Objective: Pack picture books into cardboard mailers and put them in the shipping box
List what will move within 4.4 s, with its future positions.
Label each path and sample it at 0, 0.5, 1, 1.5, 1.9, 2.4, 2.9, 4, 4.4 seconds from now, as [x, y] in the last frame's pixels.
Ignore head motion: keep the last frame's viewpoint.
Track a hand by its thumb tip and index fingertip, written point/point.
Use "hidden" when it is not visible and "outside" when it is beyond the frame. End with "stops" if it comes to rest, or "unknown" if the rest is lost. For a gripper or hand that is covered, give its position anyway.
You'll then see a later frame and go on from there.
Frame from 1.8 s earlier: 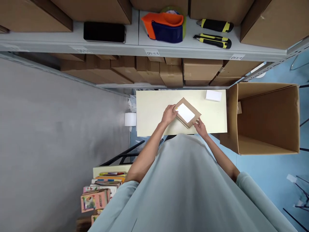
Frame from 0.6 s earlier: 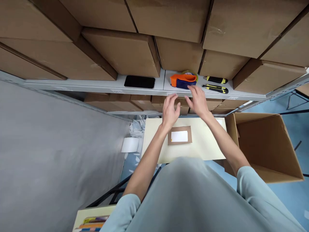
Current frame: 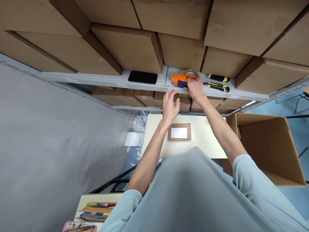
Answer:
orange and blue tape dispenser: [185, 80] [191, 137] [193, 144] [192, 145] [193, 146] [194, 146] [204, 150] [205, 137] [205, 137]
left hand: [180, 98]/[178, 91] [179, 137]/[179, 131] [185, 138]/[185, 135] [187, 138]/[187, 140] [189, 140]/[187, 139] [187, 140]/[187, 143] [183, 141]/[182, 143] [183, 141]/[183, 142] [182, 139]/[178, 140]
right hand: [179, 85]/[185, 80] [189, 143]/[192, 136] [192, 149]/[195, 150] [192, 152]/[193, 148] [193, 154]/[194, 149] [194, 154]/[197, 150] [204, 157]/[206, 154] [204, 142]/[206, 139] [203, 142]/[205, 137]

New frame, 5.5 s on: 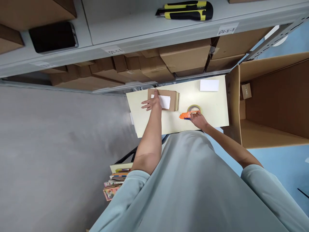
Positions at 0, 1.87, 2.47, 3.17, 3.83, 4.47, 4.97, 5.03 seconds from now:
small cardboard mailer with white label: hidden [175, 108] [177, 108] [179, 110] [184, 107] [186, 110] stops
orange and blue tape dispenser: [190, 113] [194, 110] [202, 121] [210, 104] [207, 114] [215, 124] [209, 102] [206, 102]
right hand: [193, 119]/[191, 114] [195, 115]/[194, 112] [205, 124]/[205, 122] [211, 110]/[210, 104] [203, 119]/[205, 115] [216, 129]/[217, 126] [212, 107]/[211, 103] [209, 107]/[208, 102]

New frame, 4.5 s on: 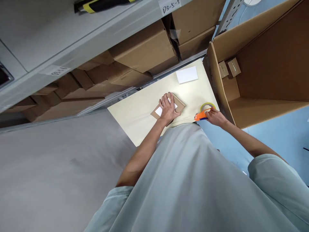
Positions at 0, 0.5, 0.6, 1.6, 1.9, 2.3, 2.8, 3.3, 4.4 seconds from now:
small cardboard mailer with white label: [168, 108] [168, 110] [167, 110] [169, 112] [169, 112] [169, 112] [169, 112] [166, 114] [151, 126]
orange and blue tape dispenser: [205, 113] [192, 92] [188, 94] [200, 99] [195, 102] [200, 98] [202, 97] [191, 87] outside
left hand: [181, 112]/[171, 94] [180, 117]/[175, 97] [179, 117]/[176, 97] [183, 117]/[176, 98] [183, 116]/[175, 97] [183, 115]/[175, 96] [183, 114]/[175, 96] [185, 116]/[172, 95] [80, 79]/[29, 43]
right hand: [206, 118]/[207, 115] [196, 97]/[194, 92] [192, 98]/[191, 93] [199, 107]/[202, 103] [192, 109]/[196, 106] [197, 106]/[202, 102] [203, 105]/[203, 102] [185, 97]/[193, 90] outside

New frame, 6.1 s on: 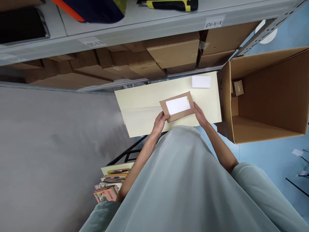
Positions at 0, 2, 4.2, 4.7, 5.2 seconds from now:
small cardboard mailer with white label: [178, 106] [171, 110] [232, 112] [221, 112] [221, 103]
left hand: [168, 117]/[169, 111] [159, 109]/[157, 109] [239, 106]/[241, 102] [228, 106]/[229, 102] [227, 108]/[225, 105]
right hand: [192, 105]/[191, 100] [177, 106]/[181, 101] [245, 117]/[242, 117] [233, 112]/[230, 112] [230, 113]/[227, 113]

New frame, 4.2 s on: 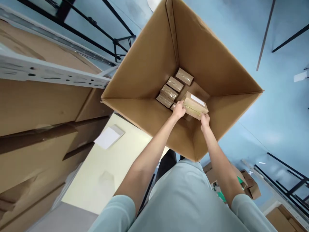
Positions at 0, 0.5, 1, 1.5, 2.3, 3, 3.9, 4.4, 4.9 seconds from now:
small cardboard mailer with white label: [195, 106] [190, 109] [184, 99] [184, 99] hidden hidden hidden hidden hidden
left hand: [183, 108]/[184, 100] [182, 108]/[182, 101] [181, 112]/[179, 110] [166, 146]/[168, 135] outside outside outside outside outside
right hand: [201, 112]/[201, 111] [194, 108]/[193, 108] [190, 112]/[190, 113] [175, 129]/[177, 123] outside outside outside outside outside

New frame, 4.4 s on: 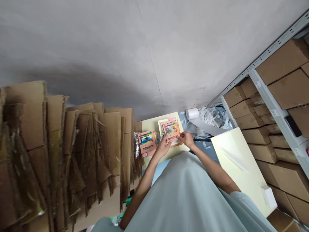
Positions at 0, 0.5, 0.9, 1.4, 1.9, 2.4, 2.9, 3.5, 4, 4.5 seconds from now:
pink picture book: [171, 131] [171, 132] [201, 142] [248, 163] [276, 174] [277, 168] [284, 169] [280, 166] [280, 171] [278, 174]
left hand: [171, 141]/[170, 137] [172, 140]/[169, 133] [199, 138]/[201, 137] [252, 160]/[243, 157] [282, 175]/[269, 169] [285, 171]/[273, 167] [294, 168]/[281, 169] [289, 168]/[275, 167] [280, 175]/[278, 170] [283, 172]/[270, 167]
right hand: [177, 137]/[179, 137] [177, 139]/[178, 138] [211, 142]/[207, 142] [258, 177]/[251, 171] [285, 186]/[276, 183] [288, 181]/[279, 177] [295, 182]/[283, 177] [290, 178]/[283, 175] [291, 176]/[279, 173] [295, 183]/[280, 175]

